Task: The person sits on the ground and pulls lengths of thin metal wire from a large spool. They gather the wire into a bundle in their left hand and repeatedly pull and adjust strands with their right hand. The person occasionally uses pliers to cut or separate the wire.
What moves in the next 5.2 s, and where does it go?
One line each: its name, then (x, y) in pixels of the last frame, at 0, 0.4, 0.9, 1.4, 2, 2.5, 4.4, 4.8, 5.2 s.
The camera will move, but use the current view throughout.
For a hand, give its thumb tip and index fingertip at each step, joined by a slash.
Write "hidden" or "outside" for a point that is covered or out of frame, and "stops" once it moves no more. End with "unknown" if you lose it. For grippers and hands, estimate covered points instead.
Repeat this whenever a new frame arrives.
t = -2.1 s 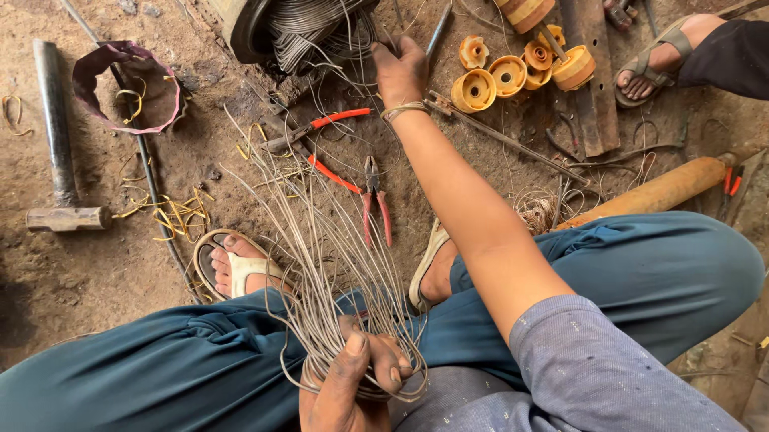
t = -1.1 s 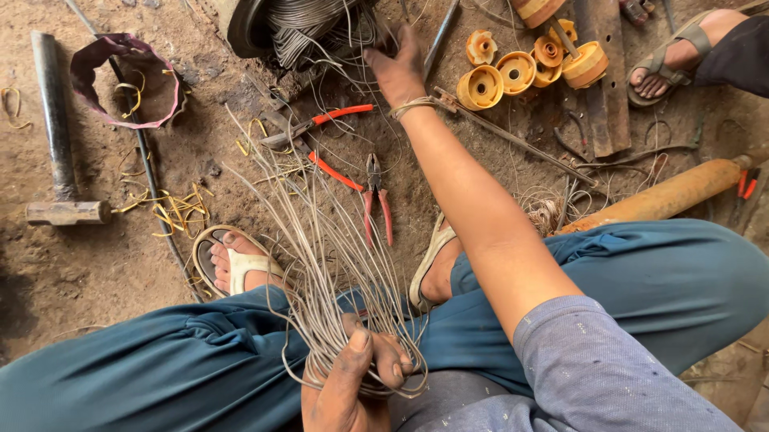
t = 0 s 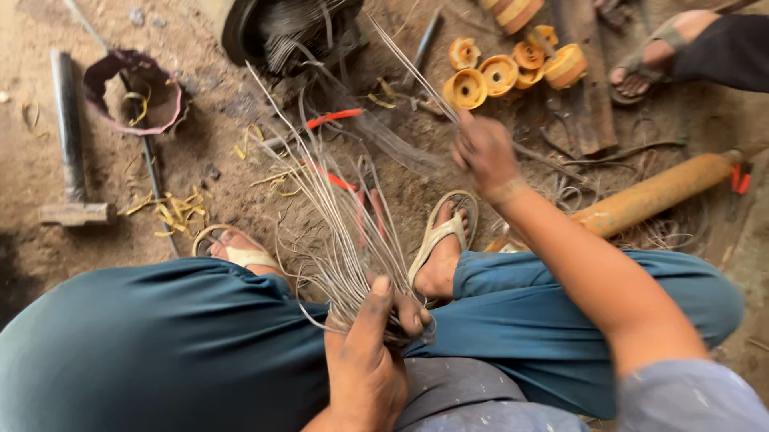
thick bundle of grey wire: (354, 270) (404, 252) (479, 190) (609, 82) outside outside hidden hidden (422, 148)
left hand: (378, 286)/(388, 284) (426, 264)/(433, 256) (485, 98)/(518, 98) (555, 8)/(592, 43) (674, 88)/outside outside unknown
right hand: (468, 118)/(473, 147) (582, 253)/(561, 243) (456, 233)/(470, 182) (544, 141)/(573, 52) (699, 78)/(721, 36) (718, 50)/outside unknown

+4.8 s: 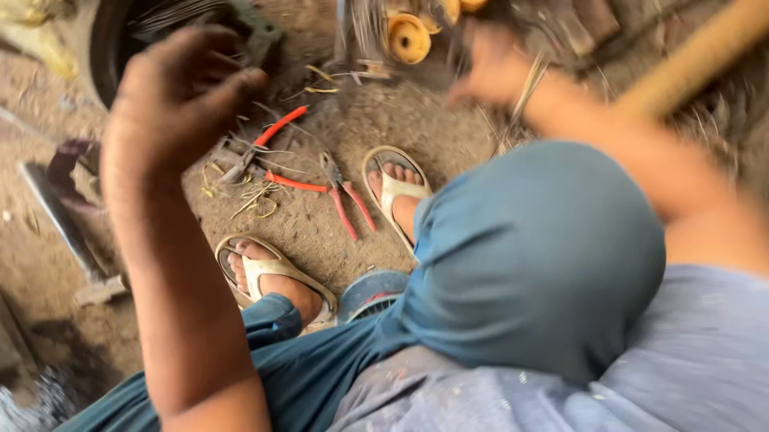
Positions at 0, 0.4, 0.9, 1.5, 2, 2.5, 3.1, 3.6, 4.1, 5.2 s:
thick bundle of grey wire: hidden (379, 121) (301, 144) stops
left hand: (273, 83)/(251, 43) (341, 152)/(342, 147) (279, 72)/(252, 72) (260, 50)/(262, 69) (270, 96)/(240, 77) (258, 76)/(249, 74) (260, 73)/(248, 78) (273, 79)/(258, 81) (283, 68)/(265, 61) (339, 218)/(323, 205)

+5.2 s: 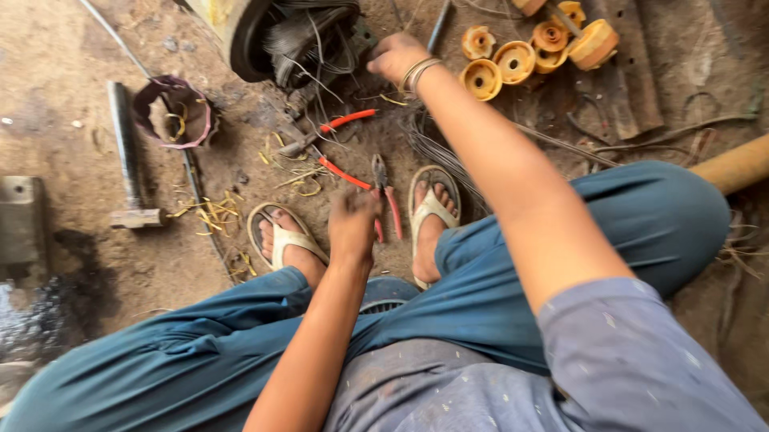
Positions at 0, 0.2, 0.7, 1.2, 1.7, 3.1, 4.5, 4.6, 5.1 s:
thin bunch of grey wire strands: hidden hidden hidden hidden hidden (399, 216) (369, 212) (366, 212) (362, 216)
left hand: (373, 207)/(358, 192) (350, 242)/(342, 227) (322, 218)/(324, 230) (331, 213)/(341, 224) (318, 198)/(335, 215) (388, 199)/(408, 204) (391, 208)/(424, 213) (379, 206)/(405, 211) (365, 211)/(390, 221)
right hand: (372, 66)/(376, 53) (367, 65)/(365, 50) (371, 59)/(368, 55) (375, 66)/(369, 58) (369, 53)/(374, 57) (396, 73)/(395, 59) (408, 247)/(408, 224) (410, 168)/(413, 160) (383, 67)/(376, 55)

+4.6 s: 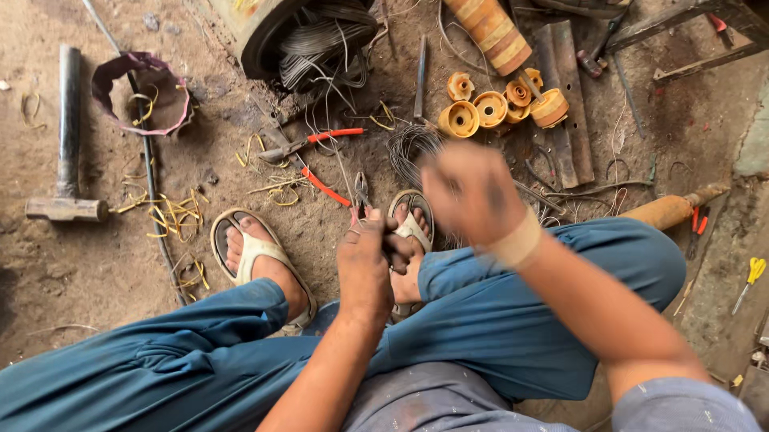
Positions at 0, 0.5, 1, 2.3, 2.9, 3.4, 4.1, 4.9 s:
thin bunch of grey wire strands: (363, 218) (356, 222) (365, 216) (371, 217) (445, 266) (378, 252) (359, 234) (367, 233)
left hand: (378, 213)/(402, 222) (361, 217)/(383, 230) (370, 211)/(391, 224) (376, 215)/(383, 199) (445, 249)/(468, 248) (384, 232)/(404, 247) (363, 220)/(383, 237) (366, 219)/(385, 234)
right hand: (417, 180)/(421, 173) (374, 78)/(367, 66) (376, 83)/(365, 75) (404, 117)/(402, 129) (471, 284)/(464, 243) (417, 170)/(422, 158) (375, 91)/(368, 85) (371, 87)/(364, 80)

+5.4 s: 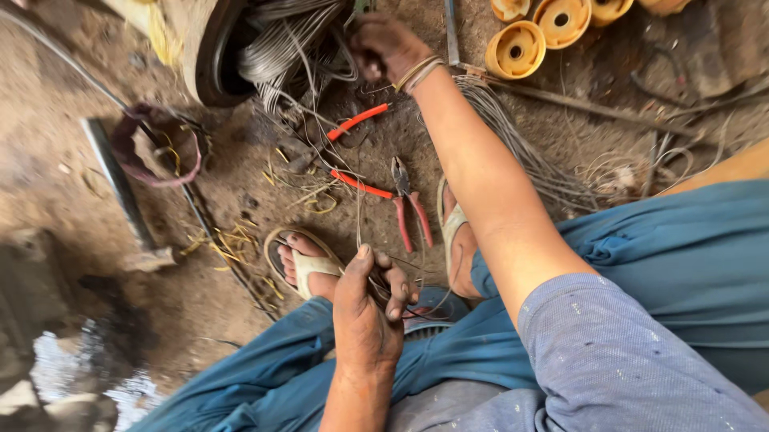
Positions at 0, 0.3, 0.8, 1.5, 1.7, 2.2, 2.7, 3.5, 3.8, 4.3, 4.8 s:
thin bunch of grey wire strands: (367, 264) (357, 264) (345, 283) (368, 322) (382, 290) (363, 287) (373, 271) (330, 279) (321, 300) (385, 318) (377, 287)
left hand: (362, 254)/(385, 264) (360, 266)/(370, 258) (338, 272)/(378, 278) (404, 303)/(430, 281) (387, 291)/(393, 256) (374, 292)/(378, 258) (378, 271)/(385, 246) (349, 265)/(376, 283) (337, 292)/(365, 306) (412, 316)/(440, 308) (420, 292)/(411, 277)
right hand: (352, 45)/(357, 53) (360, 71)/(370, 85) (411, 110)/(404, 109) (397, 408)/(340, 372) (408, 303)/(380, 292) (365, 42)/(353, 33) (378, 64)/(373, 57) (417, 67)/(413, 72) (599, 199)/(583, 159) (420, 385)/(372, 357) (378, 49)/(372, 35)

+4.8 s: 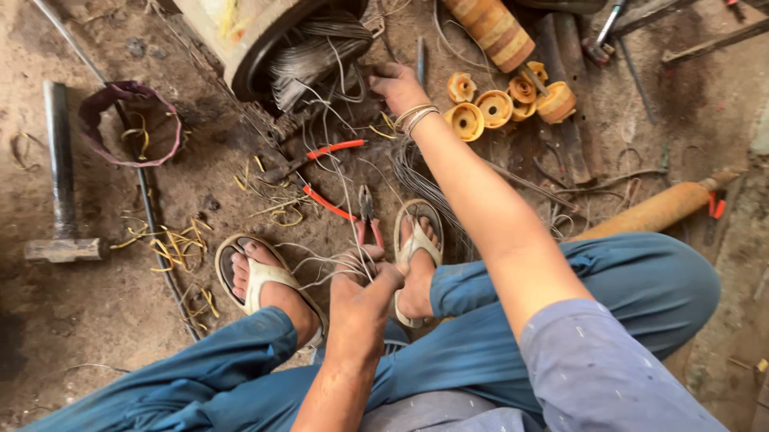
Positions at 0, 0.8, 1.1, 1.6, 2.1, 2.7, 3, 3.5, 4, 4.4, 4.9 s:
thin bunch of grey wire strands: (354, 262) (368, 241) (367, 240) (361, 236) (400, 276) (373, 268) (371, 268) (377, 258) (378, 257) (390, 252) (386, 295)
left hand: (396, 266)/(387, 256) (403, 244)/(401, 239) (403, 241)/(401, 236) (372, 227)/(389, 241) (421, 269)/(433, 264) (413, 275)/(400, 248) (411, 274)/(397, 244) (417, 264)/(401, 237) (418, 265)/(401, 235) (410, 272)/(396, 240) (419, 267)/(442, 280)
right hand: (368, 80)/(363, 69) (377, 90)/(366, 83) (383, 85)/(374, 85) (463, 135)/(466, 141) (442, 322)/(433, 295) (393, 135)/(395, 123) (372, 106)/(369, 97) (387, 97)/(382, 98) (388, 97)/(388, 106) (444, 143)/(440, 149) (431, 342)/(413, 286)

